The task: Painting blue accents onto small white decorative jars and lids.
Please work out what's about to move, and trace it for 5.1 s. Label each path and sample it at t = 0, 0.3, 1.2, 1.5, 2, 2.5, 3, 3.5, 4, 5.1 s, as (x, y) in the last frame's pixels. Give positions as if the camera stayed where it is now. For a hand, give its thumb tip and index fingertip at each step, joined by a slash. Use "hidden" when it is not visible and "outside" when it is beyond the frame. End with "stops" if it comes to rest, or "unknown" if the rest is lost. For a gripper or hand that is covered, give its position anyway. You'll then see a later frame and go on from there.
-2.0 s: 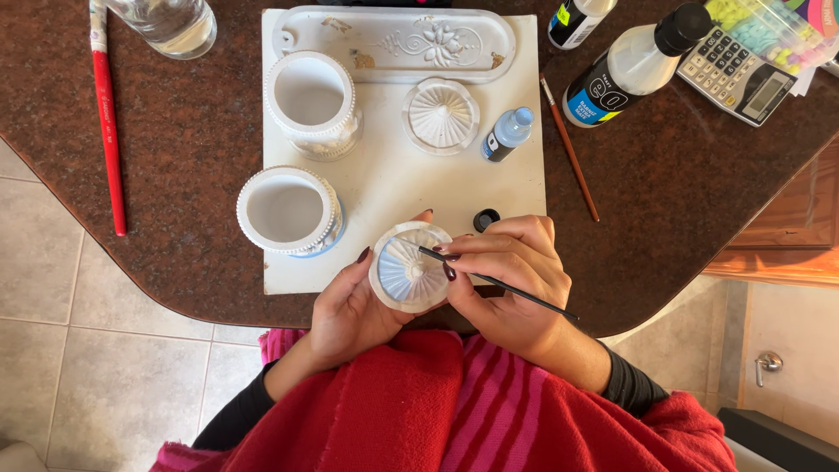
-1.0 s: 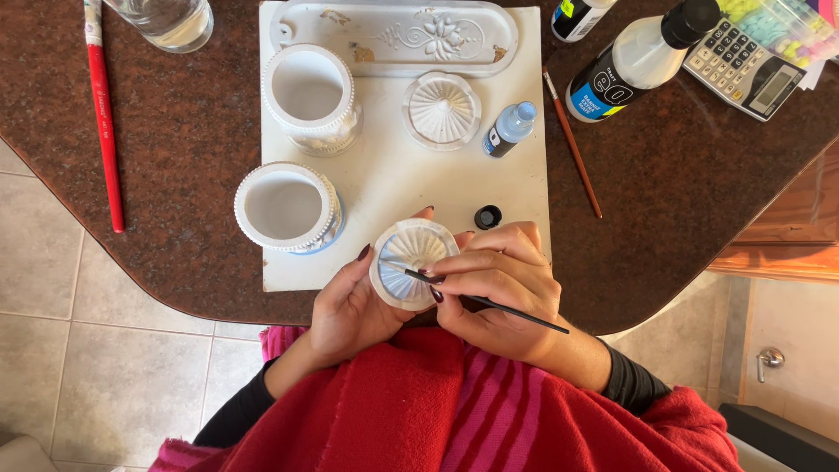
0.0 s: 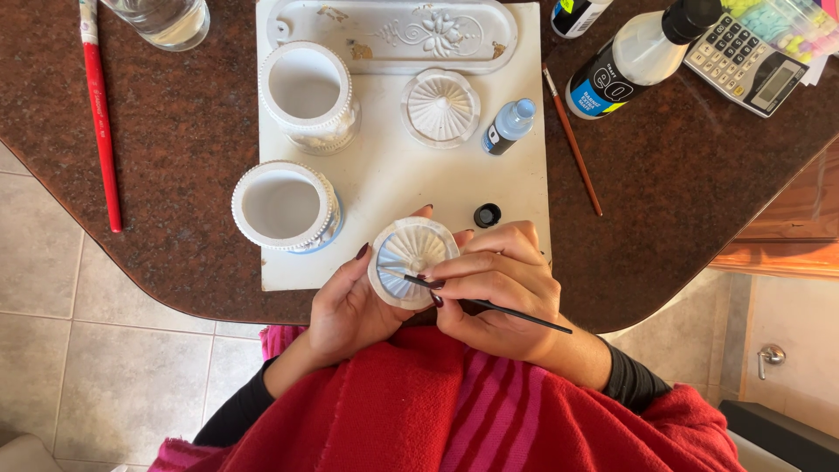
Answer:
white ribbed lid with blue paint: (413, 264) (412, 264) (413, 265) (407, 265) (395, 292) (393, 279) stops
thin black paintbrush: (477, 300) (475, 302) (476, 306) (515, 300) (644, 312) (551, 385) (492, 376) (486, 390) (468, 400) (453, 418)
left hand: (367, 245)/(427, 219) (365, 245)/(425, 219) (367, 246)/(427, 220) (354, 255)/(429, 209) (316, 211)/(457, 221) (288, 206)/(458, 217) (283, 212)/(451, 208) stops
right hand: (444, 276)/(448, 284) (443, 280)/(447, 287) (446, 286)/(447, 292) (475, 279)/(482, 288) (641, 313)/(637, 277) (458, 318)/(470, 322) (422, 305)/(415, 315) (420, 311)/(409, 326) (397, 322)/(399, 342) (384, 347)/(392, 374)

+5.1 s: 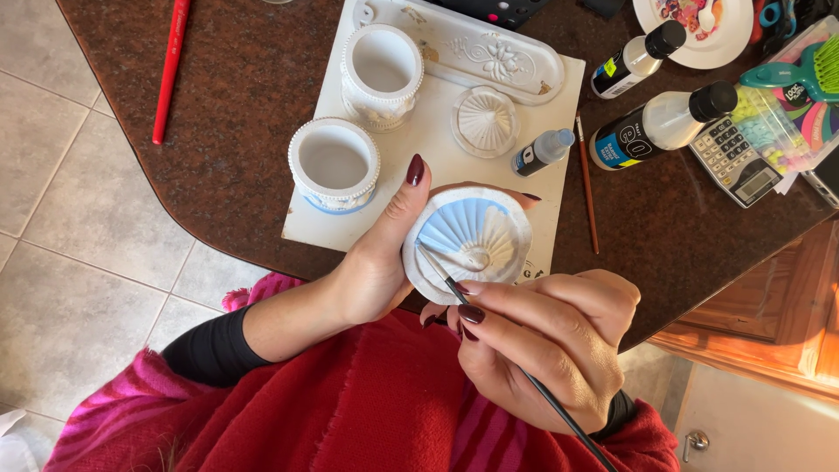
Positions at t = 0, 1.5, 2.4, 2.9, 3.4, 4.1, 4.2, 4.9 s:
thin black paintbrush: (519, 364) (554, 357) (574, 349) (585, 348) (597, 345) (598, 347) (588, 336) (626, 331)
left hand: (408, 157)/(527, 205) (413, 172)/(522, 212) (416, 172)/(522, 207) (414, 170)/(522, 205) (410, 166)/(519, 204) (410, 165)/(513, 194) (411, 167)/(514, 195) (406, 162)/(512, 189)
right hand: (457, 299)/(478, 313) (495, 294)/(515, 306) (511, 282)/(532, 292) (529, 283)/(546, 292) (536, 276)/(553, 277) (539, 282)/(565, 289) (538, 278)/(557, 280) (570, 268)/(586, 274)

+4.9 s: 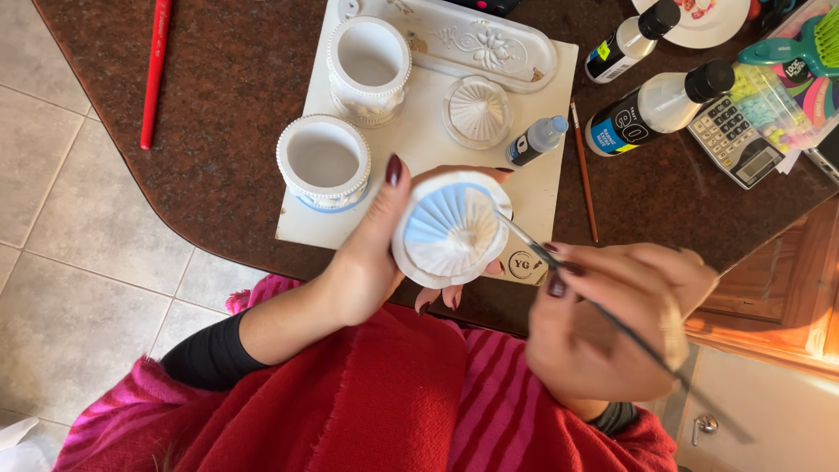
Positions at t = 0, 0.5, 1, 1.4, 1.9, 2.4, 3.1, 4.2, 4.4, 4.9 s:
white ribbed lid with blue paint: (451, 229) (444, 194) (439, 204) (439, 212) (439, 217) (439, 217) (437, 218) (433, 216) stops
thin black paintbrush: (616, 321) (633, 238) (558, 233) (593, 255) (531, 256) (530, 255) (532, 269) (522, 254) (527, 262) (539, 264)
left hand: (386, 157)/(498, 179) (387, 144)/(477, 152) (401, 177)/(454, 165) (407, 184)/(461, 175) (405, 189)/(463, 182) (407, 189)/(463, 183) (409, 191)/(462, 185) (399, 185)/(457, 183) stops
right hand: (558, 259)/(574, 264) (598, 224)/(595, 215) (527, 229)/(525, 221) (577, 237)/(578, 233) (526, 241)/(514, 229) (523, 241)/(512, 230) (521, 251)/(506, 242) (507, 240)/(507, 231) (507, 245)/(504, 237) (529, 250)/(522, 239)

